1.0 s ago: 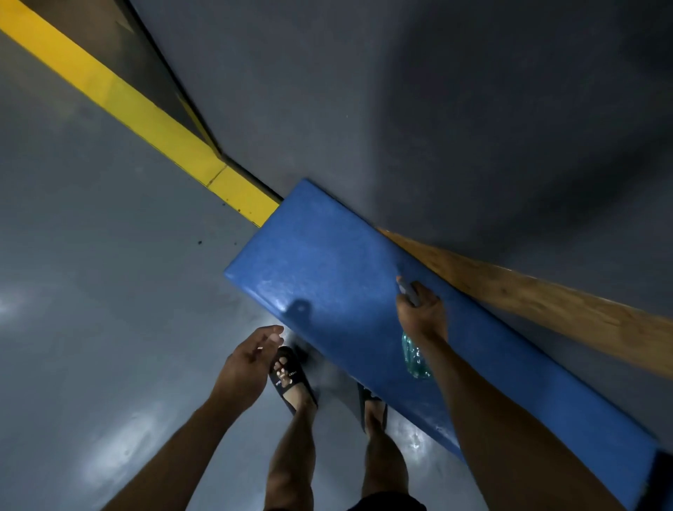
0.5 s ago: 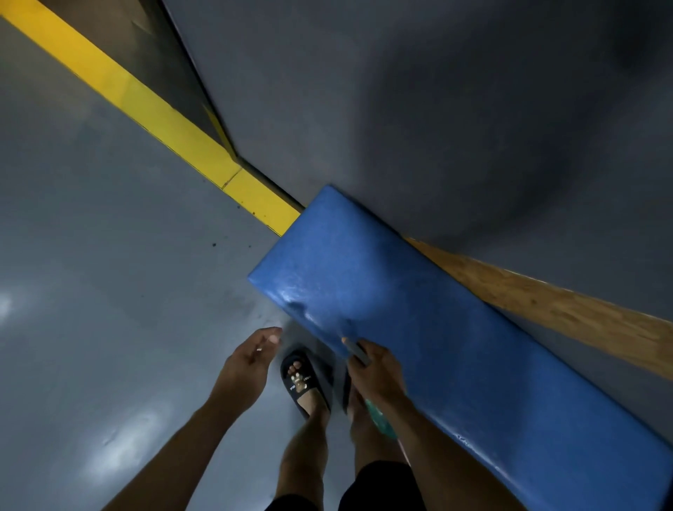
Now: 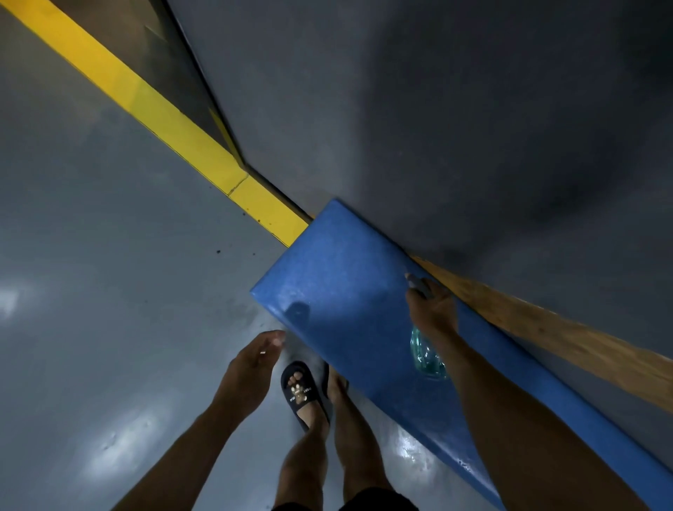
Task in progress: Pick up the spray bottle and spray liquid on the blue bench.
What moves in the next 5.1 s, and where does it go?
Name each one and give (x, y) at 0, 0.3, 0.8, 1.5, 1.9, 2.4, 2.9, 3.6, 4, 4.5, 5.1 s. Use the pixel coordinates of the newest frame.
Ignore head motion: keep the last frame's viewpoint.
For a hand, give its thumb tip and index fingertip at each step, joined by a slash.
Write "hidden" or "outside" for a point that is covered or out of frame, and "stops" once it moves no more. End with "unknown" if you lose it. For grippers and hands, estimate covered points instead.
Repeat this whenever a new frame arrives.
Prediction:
clear green spray bottle: (425, 337) (385, 355) (364, 347) (390, 275) (376, 284) (312, 362) (348, 432) hidden hidden hidden hidden
left hand: (277, 339)/(286, 338) (280, 327)/(291, 321) (261, 324)/(271, 325) (264, 310)/(275, 306) (253, 327)/(262, 321) (187, 356)/(202, 351) (209, 380)/(229, 363) unknown
right hand: (411, 290)/(407, 292) (365, 321)/(367, 323) (343, 308)/(343, 314) (370, 233)/(371, 241) (355, 247)/(356, 254) (285, 319)/(295, 323) (333, 365)/(332, 370) unknown

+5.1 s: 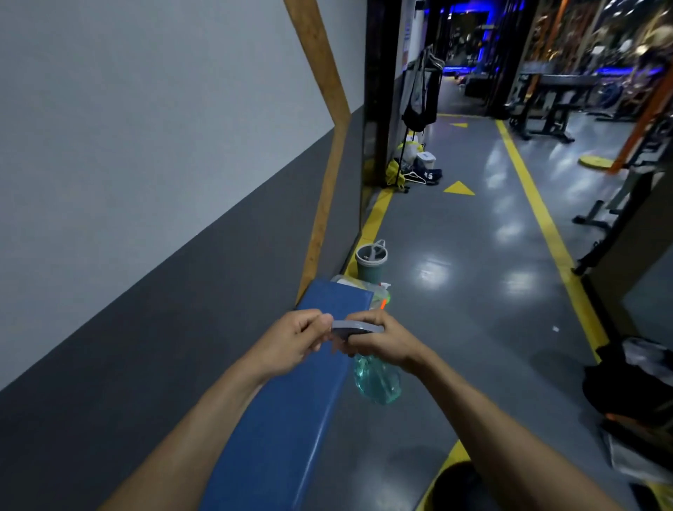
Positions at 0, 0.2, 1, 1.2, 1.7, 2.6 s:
clear green spray bottle: (373, 366) (392, 314) (409, 194) (410, 189) (384, 200) (362, 235)
left hand: (331, 314)/(323, 341) (362, 267)/(355, 291) (396, 170)/(397, 174) (397, 170)/(398, 172) (367, 198)/(368, 193) (352, 249)/(353, 247)
right hand: (348, 345)/(338, 345) (371, 300)/(363, 300) (397, 182)/(395, 184) (399, 178)/(400, 183) (383, 199)/(386, 196) (363, 234)/(362, 234)

